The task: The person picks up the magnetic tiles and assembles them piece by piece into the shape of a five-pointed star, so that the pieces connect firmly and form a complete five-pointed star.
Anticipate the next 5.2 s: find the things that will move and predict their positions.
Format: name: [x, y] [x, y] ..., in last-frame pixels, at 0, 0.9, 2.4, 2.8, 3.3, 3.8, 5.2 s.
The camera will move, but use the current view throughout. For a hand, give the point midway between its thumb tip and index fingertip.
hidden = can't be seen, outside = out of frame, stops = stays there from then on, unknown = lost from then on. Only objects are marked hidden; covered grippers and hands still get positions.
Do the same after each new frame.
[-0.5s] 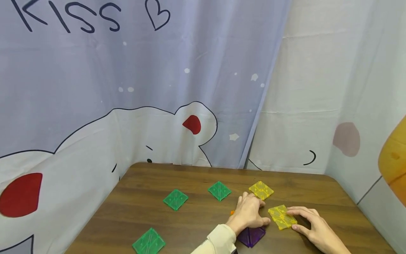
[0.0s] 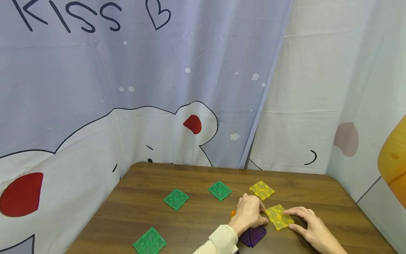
purple and orange magnetic tile pyramid: [252, 235] [252, 235] [249, 225] stops
yellow magnetic tile pair: [279, 217] [277, 219] [275, 218] [270, 221] [266, 222] [266, 221] [267, 226]
left hand: [264, 215] [267, 210] [244, 214] [241, 218] [242, 215] [242, 216] [241, 219]
right hand: [281, 217] [279, 216] [279, 214] [275, 216] [272, 214] [274, 212] [265, 190]

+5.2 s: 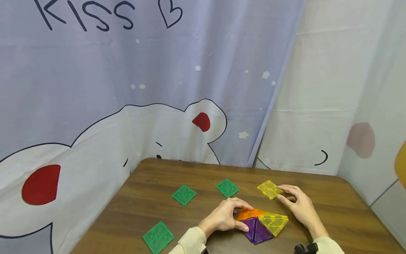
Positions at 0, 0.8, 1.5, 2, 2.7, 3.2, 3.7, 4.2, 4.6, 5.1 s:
yellow magnetic tile pair: [270, 189] [273, 196] [265, 201] [262, 200] [264, 200] [262, 203] [261, 203] [260, 204] stops
left hand: [248, 217] [248, 218] [253, 196] [254, 197] [258, 196] [254, 194] [253, 194] stops
right hand: [273, 189] [271, 201] [269, 201] [267, 198] [266, 193] [265, 193] [263, 192] [262, 193] stops

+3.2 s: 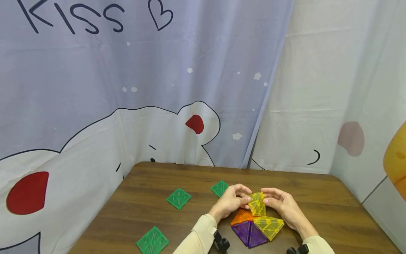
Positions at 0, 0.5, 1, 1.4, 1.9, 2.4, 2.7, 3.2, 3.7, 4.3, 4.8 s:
green magnetic tile pair: [219, 188] [219, 188] [219, 188] [219, 188] [219, 188] [219, 188] [224, 189] [235, 194] [239, 191] [245, 193] [244, 192]
left hand: [249, 195] [248, 196] [246, 200] [246, 198] [247, 198] [224, 181] [222, 188] [229, 191] [229, 191] [235, 193] [233, 189]
right hand: [259, 193] [258, 193] [256, 194] [255, 196] [255, 196] [259, 190] [261, 189] [257, 187] [252, 188] stops

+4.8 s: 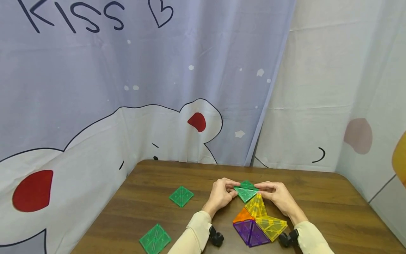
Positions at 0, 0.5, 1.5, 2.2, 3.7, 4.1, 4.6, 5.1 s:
purple and orange magnetic tile pyramid: [250, 227] [250, 227] [250, 227] [250, 227] [250, 227] [249, 226] [255, 214] [261, 211]
yellow magnetic tile pair: [272, 226] [272, 226] [272, 226] [272, 226] [267, 228] [269, 226] [274, 211] [279, 207]
yellow magnetic tile pair: [256, 206] [256, 206] [256, 206] [256, 206] [256, 206] [256, 205] [261, 193] [267, 189]
green magnetic tile pair: [246, 191] [243, 191] [243, 194] [232, 201] [235, 211] [237, 209] [243, 196] [248, 190]
left hand: [236, 188] [232, 181] [231, 183] [221, 190] [229, 206] [230, 205] [234, 192] [235, 189]
right hand: [253, 188] [251, 188] [251, 189] [273, 196] [270, 216] [269, 219] [273, 205] [279, 195]

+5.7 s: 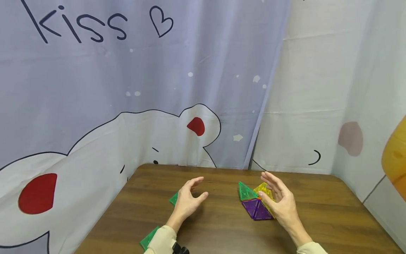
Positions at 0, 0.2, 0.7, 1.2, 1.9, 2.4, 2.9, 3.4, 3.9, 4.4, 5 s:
green magnetic tile pair: [174, 199] [174, 199] [183, 196] [183, 199] [209, 212] [211, 212] [213, 211] [214, 210] [215, 211] [215, 210] [224, 204]
left hand: [203, 184] [190, 185] [179, 194] [182, 198] [199, 209] [201, 209] [203, 207] [202, 201] [203, 203] [204, 202] [213, 198]
right hand: [259, 183] [240, 186] [218, 200] [217, 202] [215, 209] [215, 211] [217, 206] [219, 204] [220, 202] [221, 202] [246, 182]

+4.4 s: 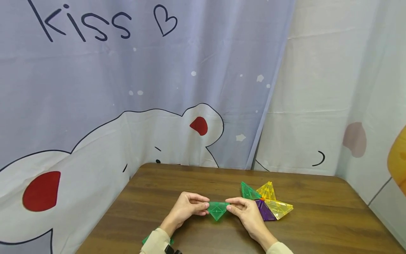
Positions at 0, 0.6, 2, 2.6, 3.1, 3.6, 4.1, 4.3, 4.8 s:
purple and orange magnetic tile pyramid: [264, 209] [264, 209] [264, 209] [264, 209] [264, 209] [264, 209] [264, 209] [258, 212] [255, 209]
green magnetic tile pair: [218, 210] [227, 204] [246, 203] [243, 201] [243, 201] [243, 201] [243, 201] [241, 201] [240, 198]
green magnetic tile pair: [147, 240] [147, 240] [147, 240] [147, 240] [147, 240] [162, 241] [161, 241] [171, 240] [202, 222]
left hand: [207, 201] [215, 198] [234, 199] [224, 195] [188, 198] [155, 227] [153, 236] [164, 234] [190, 222]
right hand: [224, 202] [249, 182] [292, 187] [291, 186] [289, 183] [278, 187] [272, 190] [271, 190] [269, 195]

